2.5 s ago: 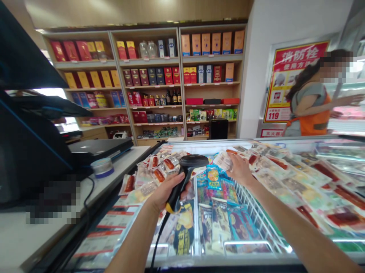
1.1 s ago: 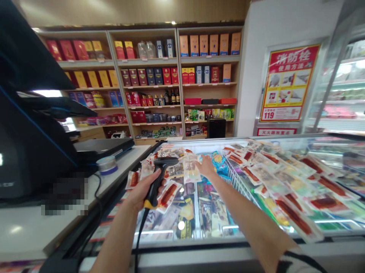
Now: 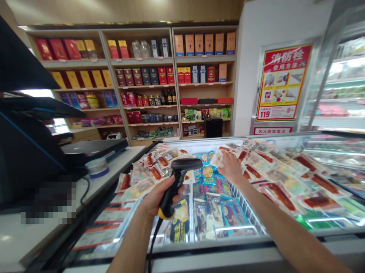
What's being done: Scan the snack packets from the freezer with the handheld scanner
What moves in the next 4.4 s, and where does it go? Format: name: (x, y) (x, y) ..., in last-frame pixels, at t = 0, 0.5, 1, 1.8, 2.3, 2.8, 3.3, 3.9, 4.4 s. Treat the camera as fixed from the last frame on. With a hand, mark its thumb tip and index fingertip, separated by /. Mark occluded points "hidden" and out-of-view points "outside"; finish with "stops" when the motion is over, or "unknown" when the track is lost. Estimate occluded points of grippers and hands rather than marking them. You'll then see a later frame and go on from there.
black and yellow barcode scanner: (177, 180) (179, 178) (175, 177) (122, 190) (136, 190) (166, 182) (160, 184) (164, 184) (176, 182)
pale yellow-white snack packet: (219, 159) (215, 162) (215, 163) (171, 172) (176, 198) stops
red sausage snack packet: hidden hidden hidden hidden hidden (236, 171) (217, 163) stops
left hand: (175, 178)/(185, 180) (178, 174)/(189, 179) (177, 173)/(185, 178) (128, 186)/(132, 190) (141, 187)/(144, 191) (169, 179)/(172, 183) (163, 179)/(168, 187) (166, 179)/(173, 183) (180, 176)/(184, 181)
right hand: (220, 167)/(222, 152) (219, 169)/(220, 154) (220, 170)/(220, 155) (179, 169)/(188, 159) (221, 164)/(226, 159) (234, 171)/(239, 170) (216, 166)/(217, 161) stops

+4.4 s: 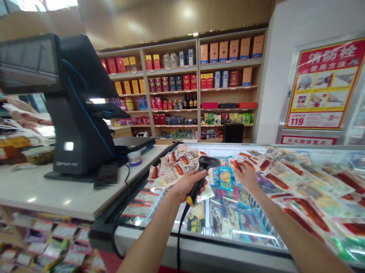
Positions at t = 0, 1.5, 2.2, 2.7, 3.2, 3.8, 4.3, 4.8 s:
black and yellow barcode scanner: (200, 176) (192, 178) (193, 177) (202, 173) (166, 173) (166, 178) (192, 174) (191, 177)
red sausage snack packet: hidden (248, 163) (238, 164) (238, 164) (214, 160) (223, 173) stops
red sausage snack packet: hidden hidden hidden hidden hidden (278, 181) (267, 177) (238, 164)
left hand: (204, 171)/(206, 177) (195, 173)/(197, 179) (195, 173)/(199, 179) (204, 167)/(209, 173) (169, 168)/(172, 173) (170, 174)/(171, 179) (197, 172)/(197, 178) (194, 173)/(196, 178)
right hand: (236, 168)/(237, 164) (245, 168)/(245, 165) (240, 170)/(242, 161) (239, 171)/(242, 161) (214, 164)/(218, 157) (230, 167)/(232, 163) (264, 181)/(271, 181) (238, 167)/(238, 161)

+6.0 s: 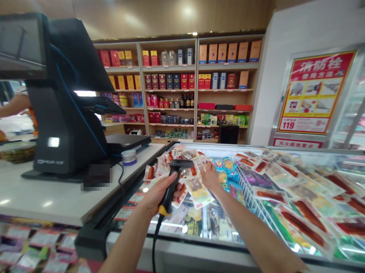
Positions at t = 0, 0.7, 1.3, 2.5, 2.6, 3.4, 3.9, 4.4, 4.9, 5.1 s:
black and yellow barcode scanner: (173, 180) (192, 180) (197, 181) (206, 174) (207, 173) (181, 174) (170, 180) (201, 181) stops
red sausage snack packet: (269, 196) (262, 191) (240, 172) (239, 171) (239, 171) (216, 166) (213, 177) stops
red sausage snack packet: hidden hidden hidden hidden hidden hidden (299, 222) (273, 201) (244, 186) (241, 182)
left hand: (178, 175)/(180, 181) (196, 177)/(198, 182) (200, 178)/(202, 184) (212, 174)/(210, 179) (212, 173)/(210, 179) (185, 173)/(186, 178) (177, 179)/(177, 186) (206, 181)/(205, 188) stops
right hand: (202, 169)/(208, 162) (262, 188)/(264, 190) (239, 174)/(238, 167) (238, 173)/(239, 164) (238, 172)/(239, 164) (214, 167)/(216, 160) (216, 170)/(216, 164) (265, 199)/(264, 197) (248, 183)/(244, 178) (239, 184)/(241, 183)

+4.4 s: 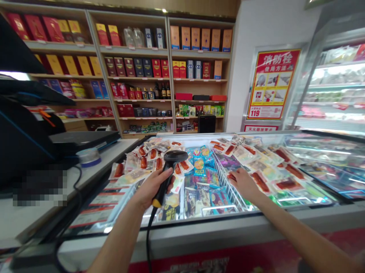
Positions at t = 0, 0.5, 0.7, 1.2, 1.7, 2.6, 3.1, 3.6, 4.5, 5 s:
black and yellow barcode scanner: (167, 171) (168, 172) (169, 173) (167, 172) (159, 173) (164, 174) (176, 167) (181, 167) (166, 161) (154, 166)
red sausage snack packet: (234, 178) (212, 169) (210, 166) (206, 164) (217, 158) (213, 164) (218, 157) (217, 158) (209, 156) (192, 163)
left hand: (172, 171)/(172, 177) (174, 171)/(173, 178) (174, 172)/(174, 178) (171, 172)/(172, 177) (164, 172)/(165, 176) (171, 173)/(171, 179) (181, 169)/(181, 174) (185, 168)/(186, 174) (171, 159)/(171, 165) (159, 162)/(160, 169)
right hand: (229, 178)/(229, 176) (216, 167)/(213, 163) (209, 169)/(212, 167) (207, 166)/(204, 165) (223, 160)/(221, 161) (214, 165)/(214, 165) (217, 161)/(219, 154) (216, 162)/(217, 155) (206, 159)/(208, 155) (210, 149)/(211, 146)

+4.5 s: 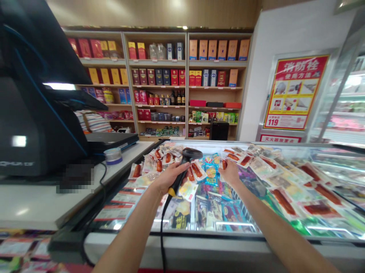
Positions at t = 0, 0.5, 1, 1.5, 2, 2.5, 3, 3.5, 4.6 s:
black and yellow barcode scanner: (184, 166) (172, 170) (186, 157) (190, 156) (189, 157) (190, 159) (190, 162) (190, 162) (196, 163)
red sausage snack packet: (224, 165) (204, 164) stops
red sausage snack packet: (245, 161) (245, 161) (243, 161) (235, 162) (226, 169) (223, 170) (222, 171) (224, 170) (230, 159)
left hand: (189, 164)/(188, 171) (177, 167)/(177, 173) (190, 156)/(191, 163) (195, 153)/(196, 161) (192, 157)/(193, 164) (195, 158)/(194, 166) (194, 160)/(194, 167) (194, 160)/(193, 168) (199, 164)/(199, 170)
right hand: (221, 168)/(223, 164) (224, 157)/(226, 155) (245, 164)/(241, 162) (235, 159)/(230, 158) (232, 165)/(230, 163) (231, 170)/(228, 167) (226, 175)/(221, 170) (224, 173)/(229, 174) (231, 165)/(233, 159)

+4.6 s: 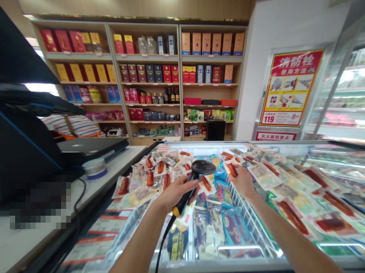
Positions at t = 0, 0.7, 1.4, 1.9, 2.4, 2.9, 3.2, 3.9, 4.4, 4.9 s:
black and yellow barcode scanner: (193, 180) (190, 181) (191, 182) (190, 179) (182, 174) (171, 169) (177, 172) (185, 176) (186, 176) (179, 172)
red sausage snack packet: (232, 170) (233, 170) (232, 171) (231, 172) (227, 173) (201, 169) (201, 172) stops
red sausage snack packet: (231, 163) (231, 163) (231, 163) (231, 163) (231, 163) (231, 163) (230, 160) (228, 166) (226, 166) (218, 166)
left hand: (197, 182)/(197, 190) (192, 187)/(191, 192) (194, 186)/(192, 191) (192, 186)/(192, 192) (185, 176)/(187, 181) (177, 167)/(177, 175) (182, 170)/(182, 178) (190, 176)/(190, 183) (189, 176)/(190, 183) (183, 169)/(184, 177)
right hand: (232, 174)/(234, 166) (233, 174)/(235, 165) (232, 174)/(233, 166) (230, 175)/(231, 167) (226, 176)/(227, 168) (199, 163)/(200, 160) (227, 160)/(231, 159) (228, 171)/(230, 167) (227, 172)/(229, 166) (218, 171)/(220, 166)

